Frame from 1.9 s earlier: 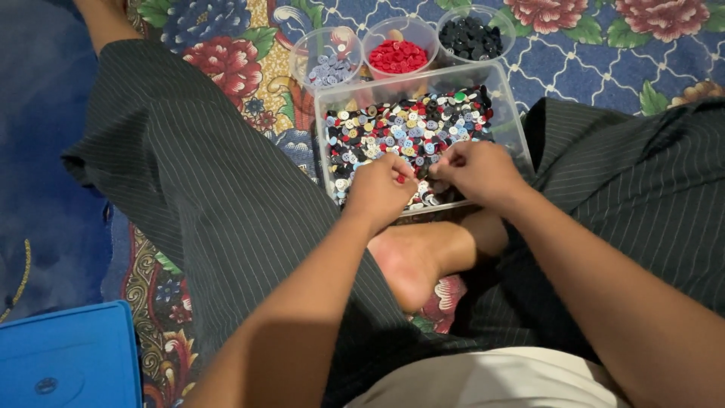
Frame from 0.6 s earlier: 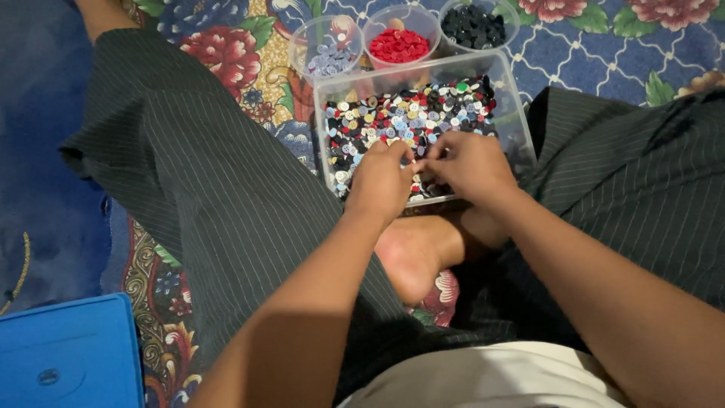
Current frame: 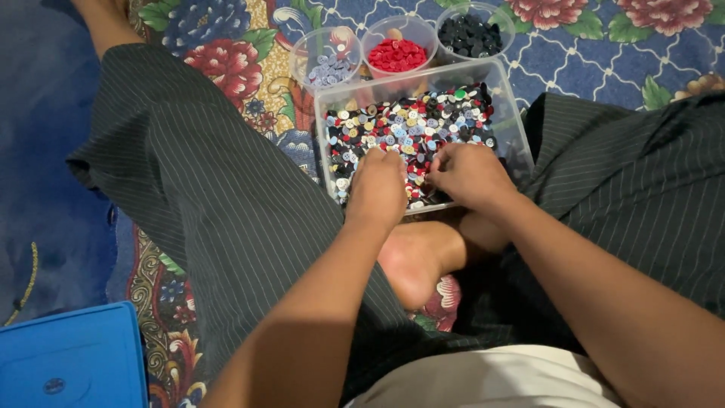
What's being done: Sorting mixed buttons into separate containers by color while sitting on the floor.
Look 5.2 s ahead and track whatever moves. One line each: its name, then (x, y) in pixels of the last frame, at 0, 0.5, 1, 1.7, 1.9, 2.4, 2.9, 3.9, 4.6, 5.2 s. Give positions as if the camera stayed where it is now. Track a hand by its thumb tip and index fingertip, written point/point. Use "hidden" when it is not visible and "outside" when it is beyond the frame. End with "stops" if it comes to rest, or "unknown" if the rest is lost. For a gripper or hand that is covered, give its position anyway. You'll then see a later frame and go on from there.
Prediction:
bunch of red buttons: hidden hidden hidden (398, 183) hidden hidden hidden hidden (381, 167) (381, 168)
red buttons: hidden hidden hidden hidden hidden hidden (474, 148) hidden (434, 164) (446, 142)
left hand: (398, 174)/(396, 177) (403, 177)/(400, 182) (399, 176)/(391, 175) (407, 193)/(408, 189) (406, 181)/(405, 181) (403, 174)/(405, 176) (379, 157)/(379, 171) (375, 161)/(387, 159) (400, 171)/(403, 172) (408, 193)/(402, 189)
right hand: (436, 171)/(437, 172) (428, 172)/(430, 171) (430, 175)/(436, 171) (451, 162)/(460, 146) (440, 155)/(443, 152) (433, 173)/(434, 167) (454, 131)/(461, 132) (464, 131)/(460, 123) (438, 173)/(438, 164) (453, 145)/(449, 145)

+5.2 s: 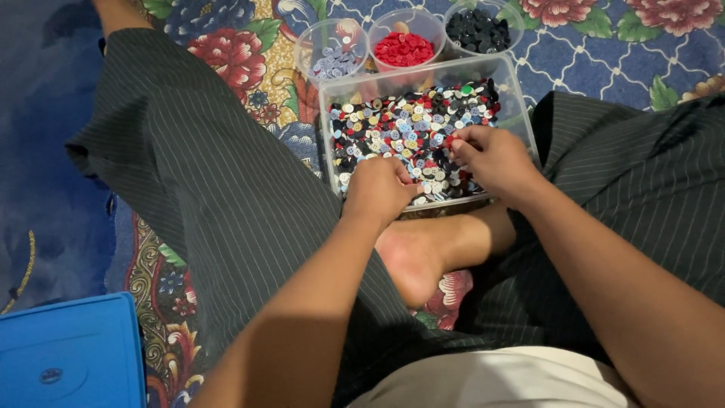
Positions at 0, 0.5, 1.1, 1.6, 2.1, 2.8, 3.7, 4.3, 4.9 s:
red buttons: (450, 142) (448, 143) (447, 144) (446, 145) (444, 147) (439, 157) (416, 33) hidden hidden
left hand: (411, 191)/(405, 187) (409, 179)/(400, 177) (404, 183)/(402, 182) (392, 176)/(395, 178) (392, 178)/(395, 183) (404, 162)/(407, 161) (396, 31)/(398, 46) (375, 28)/(374, 20) (420, 175)/(419, 166)
right hand: (457, 144)/(453, 144) (455, 147)/(452, 147) (454, 149)/(452, 148) (453, 150)/(450, 148) (452, 151)/(451, 150) (444, 164)/(440, 160) (428, 39)/(426, 35) (393, 29)/(394, 32) (437, 171)/(435, 156)

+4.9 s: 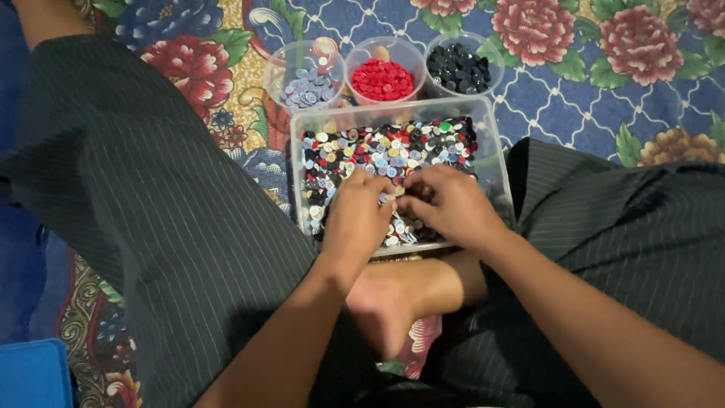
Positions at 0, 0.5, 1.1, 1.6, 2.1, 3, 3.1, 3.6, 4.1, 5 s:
left hand: (392, 205)/(391, 195) (388, 194)/(389, 192) (397, 201)/(395, 198) (389, 187)/(385, 195) (391, 201)/(393, 192) (392, 194)/(397, 189) (398, 196)/(400, 184) stops
right hand: (410, 204)/(408, 187) (413, 204)/(412, 198) (416, 199)/(415, 193) (421, 187)/(423, 169) (415, 202)/(407, 194) (417, 193)/(413, 183) (415, 194)/(411, 182) (410, 198)/(405, 181) (415, 191)/(413, 185) (418, 186)/(425, 184)

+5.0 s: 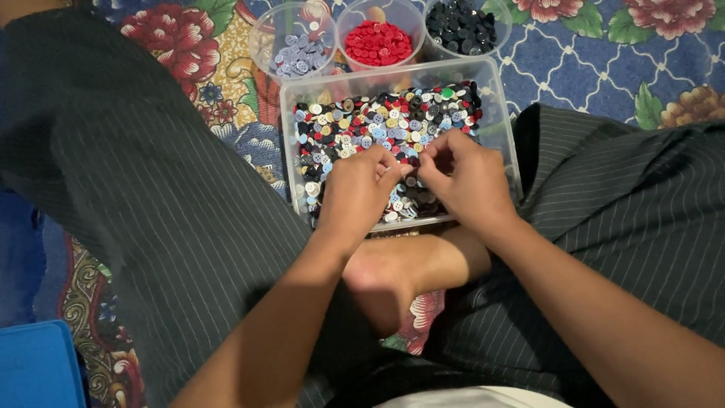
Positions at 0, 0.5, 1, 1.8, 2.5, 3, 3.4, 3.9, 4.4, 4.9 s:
left hand: (401, 175)/(395, 175) (395, 174)/(389, 169) (392, 168)/(386, 175) (403, 181)/(414, 162) (383, 159)/(390, 157) (392, 169)/(399, 163) (403, 179)/(407, 169) (404, 176)/(406, 173) (399, 163)/(394, 163) (399, 167)/(401, 165)
right hand: (423, 163)/(431, 161) (417, 184)/(421, 176) (417, 172)/(424, 169) (417, 178)/(417, 166) (407, 194)/(414, 178) (415, 191)/(421, 182) (417, 174)/(421, 164) (419, 169)/(416, 157) (422, 165)/(421, 158) (411, 166)/(412, 155)

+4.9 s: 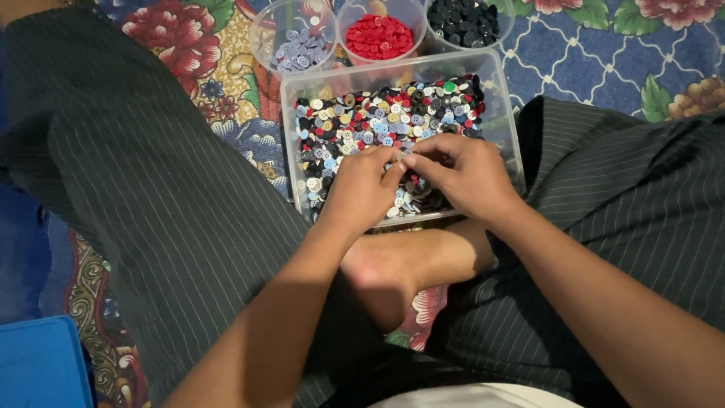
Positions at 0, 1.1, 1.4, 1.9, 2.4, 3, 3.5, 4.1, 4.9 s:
white button: hidden hidden hidden hidden hidden (406, 180) (392, 159) (407, 169) (395, 156)
left hand: (401, 165)/(403, 163) (407, 169)/(407, 169) (406, 163)/(405, 168) (398, 172)/(404, 161) (398, 163)/(400, 155) (403, 186)/(397, 181) (395, 165)/(391, 164) (406, 183)/(404, 174) (400, 166)/(397, 159)
right hand: (413, 164)/(414, 153) (425, 164)/(415, 151) (420, 172)/(415, 158) (430, 163)/(424, 167) (415, 174)/(416, 166) (418, 187)/(425, 183) (416, 190)/(417, 184) (430, 165)/(420, 161) (418, 179)/(413, 164)

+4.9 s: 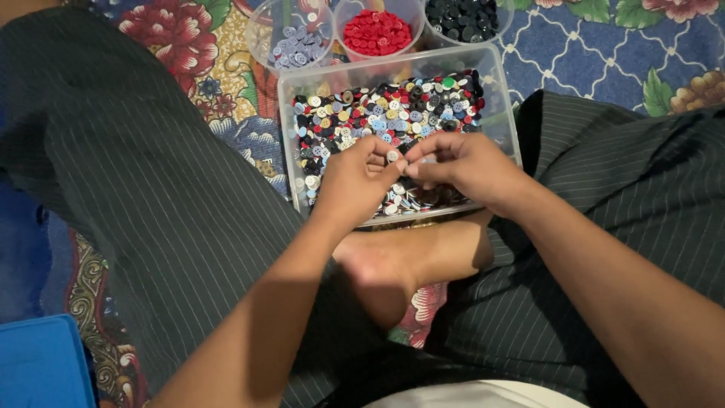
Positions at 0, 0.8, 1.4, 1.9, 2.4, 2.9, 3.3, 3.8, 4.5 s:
tan button: hidden hidden (409, 168) (410, 169) (410, 169) (425, 153) (423, 139) hidden hidden
left hand: (398, 165)/(395, 158) (397, 169)/(397, 163) (396, 167)/(401, 159) (395, 172)/(401, 163) (400, 175)/(402, 172) (392, 163)/(394, 160) (385, 156)/(386, 154) (375, 146)/(378, 144) (369, 146)/(372, 141)
right hand: (416, 177)/(411, 163) (417, 172)/(412, 165) (420, 174)/(417, 161) (417, 176)/(414, 163) (414, 177)/(412, 162) (431, 154)/(418, 145) (434, 142)/(428, 132) (443, 127)/(432, 120) (461, 143)/(447, 102)

